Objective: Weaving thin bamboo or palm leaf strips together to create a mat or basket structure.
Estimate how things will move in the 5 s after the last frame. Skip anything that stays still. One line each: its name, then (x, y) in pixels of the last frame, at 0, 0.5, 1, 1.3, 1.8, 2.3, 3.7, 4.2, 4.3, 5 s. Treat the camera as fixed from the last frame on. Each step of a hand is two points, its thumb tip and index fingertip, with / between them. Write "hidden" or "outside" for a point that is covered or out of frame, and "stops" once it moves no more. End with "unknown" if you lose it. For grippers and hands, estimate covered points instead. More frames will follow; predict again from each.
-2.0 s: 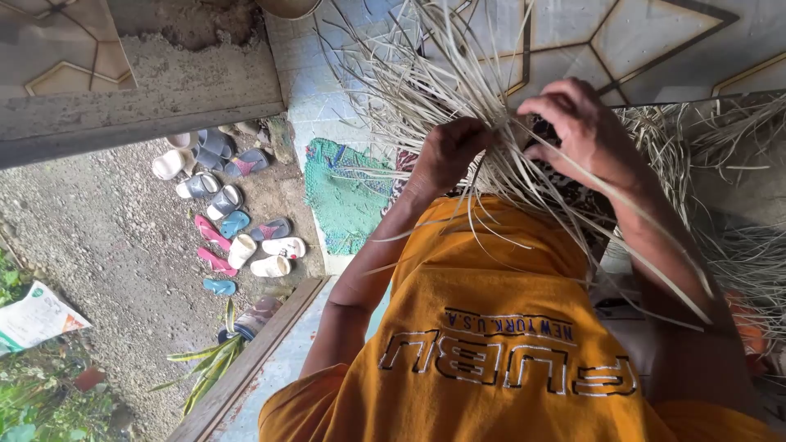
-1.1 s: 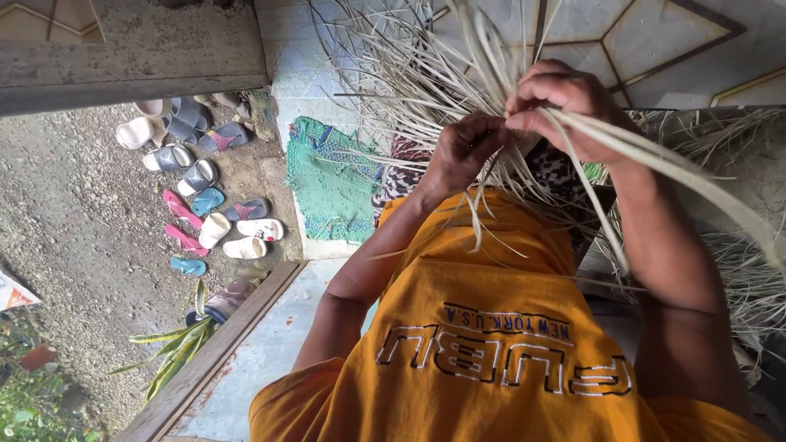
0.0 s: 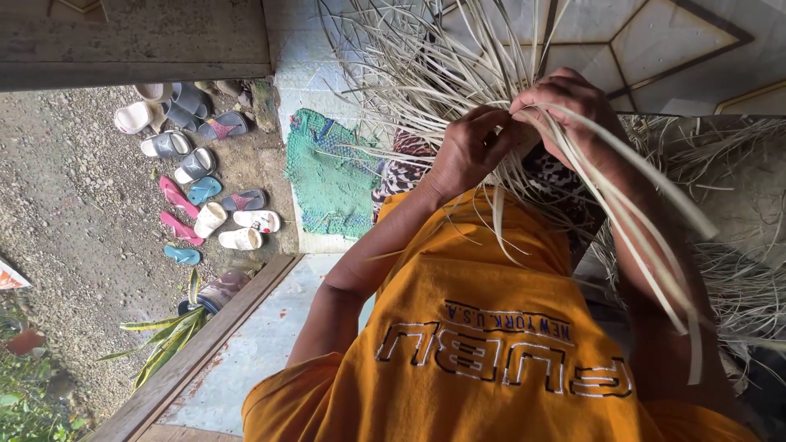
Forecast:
partly woven bundle of pale palm leaf strips: (501, 113) (512, 107) stops
left hand: (512, 135)/(512, 127) (521, 120)/(527, 113) (520, 114)/(521, 109) (531, 116)/(531, 113) (517, 133)/(529, 114) (525, 110)/(530, 107) (520, 132)/(521, 135) (525, 112)/(525, 126) (525, 112)/(533, 119) (534, 102)/(524, 129)
right hand: (519, 118)/(518, 111) (532, 110)/(528, 107) (540, 127)/(537, 121) (544, 107)/(542, 108) (536, 121)/(531, 109) (557, 117)/(543, 120) (534, 105)/(543, 97) (536, 137)/(533, 131) (532, 140)/(532, 133) (543, 105)/(549, 99)

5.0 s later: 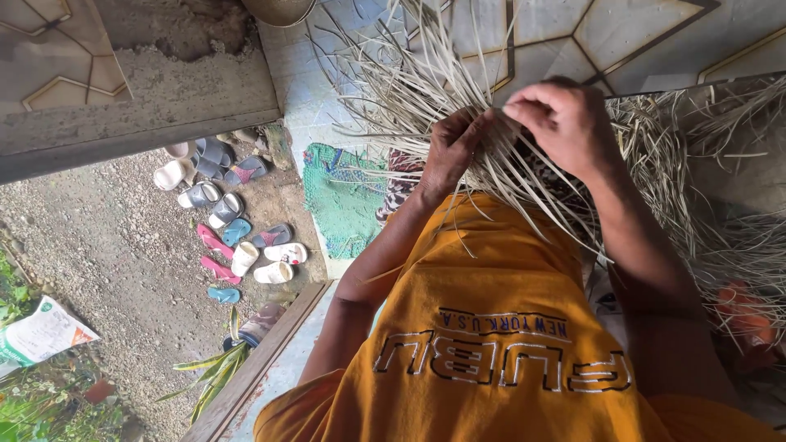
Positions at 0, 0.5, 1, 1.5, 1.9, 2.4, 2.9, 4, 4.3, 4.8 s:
partly woven bundle of pale palm leaf strips: (481, 118) (456, 107) (461, 120) (464, 140) (466, 147) (466, 144) (467, 144) (463, 136) stops
left hand: (492, 112)/(490, 137) (487, 106)/(483, 130) (474, 133)/(478, 139) (466, 161)/(471, 160) (462, 164)/(467, 167) (472, 167)/(478, 159) (472, 167)/(477, 161) (445, 146)/(454, 142) (466, 154)/(469, 136) (477, 148)/(475, 142)
right hand: (508, 111)/(513, 105) (470, 149)/(474, 154) (481, 146)/(475, 139) (484, 160)/(478, 124) (502, 147)/(495, 122) (499, 147)/(477, 153) (491, 132)/(484, 132) (487, 142)/(487, 145) (495, 141)/(491, 143) (480, 132)/(477, 128)

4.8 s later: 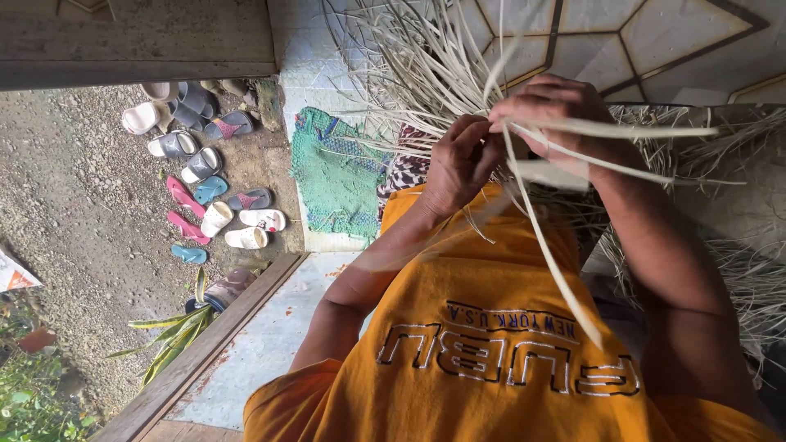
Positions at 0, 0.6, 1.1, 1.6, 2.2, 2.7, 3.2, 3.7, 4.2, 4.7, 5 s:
left hand: (500, 138)/(497, 132) (500, 125)/(504, 135) (490, 135)/(497, 129) (500, 140)/(502, 150) (485, 139)/(498, 137) (487, 145)/(499, 151) (492, 118)/(490, 152) (464, 105)/(475, 95) (506, 90)/(505, 105) (352, 66)/(366, 75) (396, 155)/(409, 157)
right hand: (504, 122)/(501, 117) (532, 128)/(521, 129) (512, 133)/(510, 126) (504, 129)/(508, 122) (519, 139)/(510, 146) (497, 129)/(501, 125) (491, 169)/(499, 128) (619, 139)/(648, 120) (501, 189)/(546, 68) (495, 153)/(512, 88) (507, 124)/(526, 79)

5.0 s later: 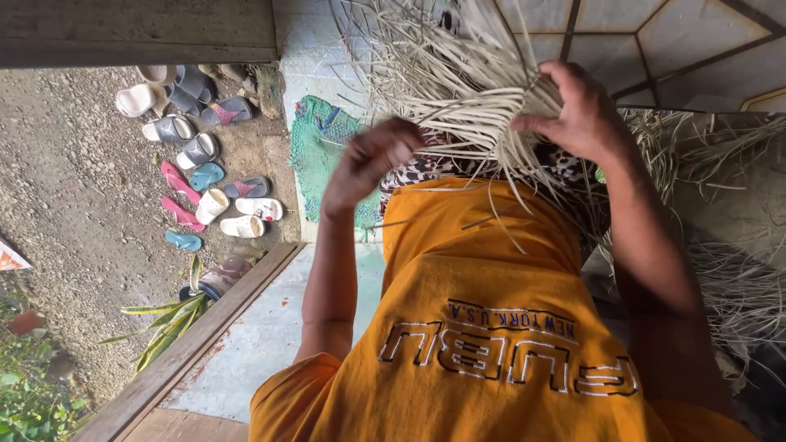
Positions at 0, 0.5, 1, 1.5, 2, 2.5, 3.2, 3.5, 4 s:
partly woven bundle of pale palm leaf strips: (497, 104) (528, 83) (562, 80) (566, 57) (543, 65) (534, 64) (514, 55) (522, 63) (510, 61)
left hand: (407, 150)/(420, 153) (488, 143)/(471, 112) (468, 117)/(488, 145) (502, 98)/(491, 108) (488, 110)/(522, 82) (497, 117)/(513, 106) (504, 102)/(513, 99) (503, 105)/(502, 113) (476, 105)/(500, 94)
right hand: (516, 124)/(539, 78) (567, 111)/(596, 61) (610, 107)/(650, 59) (612, 84)/(639, 61) (587, 86)/(608, 45) (583, 83)/(605, 36) (579, 112)/(572, 101) (537, 136)/(526, 128) (526, 132)/(516, 119)

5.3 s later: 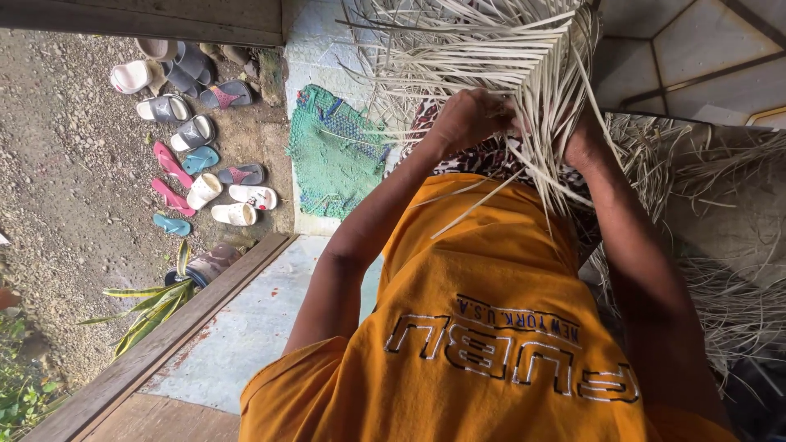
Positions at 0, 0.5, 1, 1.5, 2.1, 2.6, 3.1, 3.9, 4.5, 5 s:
partly woven bundle of pale palm leaf strips: (522, 64) (516, 60) (524, 60) (532, 61) (531, 61) (517, 53) (513, 68) (508, 101) (518, 107) (521, 113)
single pale palm leaf strip: hidden hidden hidden hidden hidden (641, 71) (671, 74) (748, 83) stops
left hand: (511, 121)/(510, 118) (526, 161)/(524, 160) (553, 181)/(558, 171) (498, 119)/(506, 107) (528, 94)/(527, 102) (518, 89)/(517, 101) (511, 106)/(502, 120) (503, 112)/(495, 105) (528, 121)/(521, 139) (544, 124)/(516, 151)
right hand: (549, 134)/(529, 105) (545, 146)/(515, 109) (533, 156)/(497, 112) (529, 102)/(520, 112) (541, 113)/(545, 98) (661, 102)/(663, 110) unknown

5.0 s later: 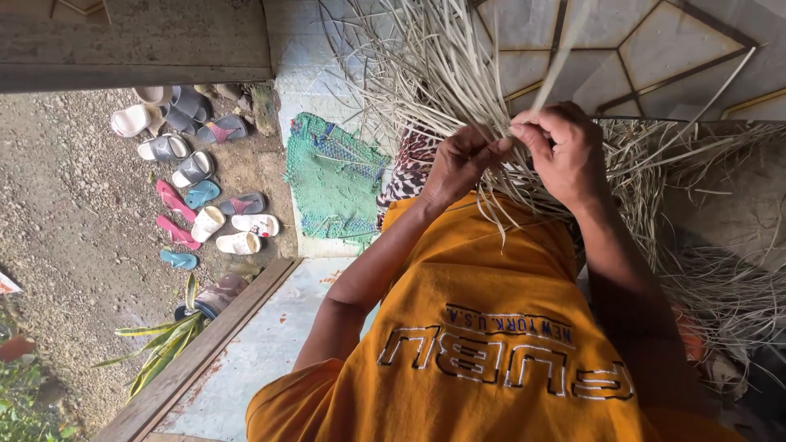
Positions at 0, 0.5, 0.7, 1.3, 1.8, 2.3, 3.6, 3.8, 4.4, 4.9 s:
partly woven bundle of pale palm leaf strips: (494, 135) (494, 134) (494, 130) (481, 138) (477, 142) (482, 145) (477, 135) stops
left hand: (515, 145)/(492, 171) (509, 135)/(505, 151) (501, 130)/(492, 149) (481, 156)/(477, 161) (471, 154)/(478, 154) (480, 161)/(486, 155) (465, 147)/(479, 135) (480, 144)/(485, 138) (485, 148)/(492, 140) (488, 158)/(493, 150)
right hand: (511, 128)/(523, 121) (517, 145)/(518, 144) (476, 184)/(477, 188) (505, 153)/(502, 131) (517, 147)/(504, 123) (516, 134)/(500, 134) (504, 141)/(497, 153) (503, 142)/(497, 145) (509, 137)/(510, 133) (502, 137)/(493, 138)

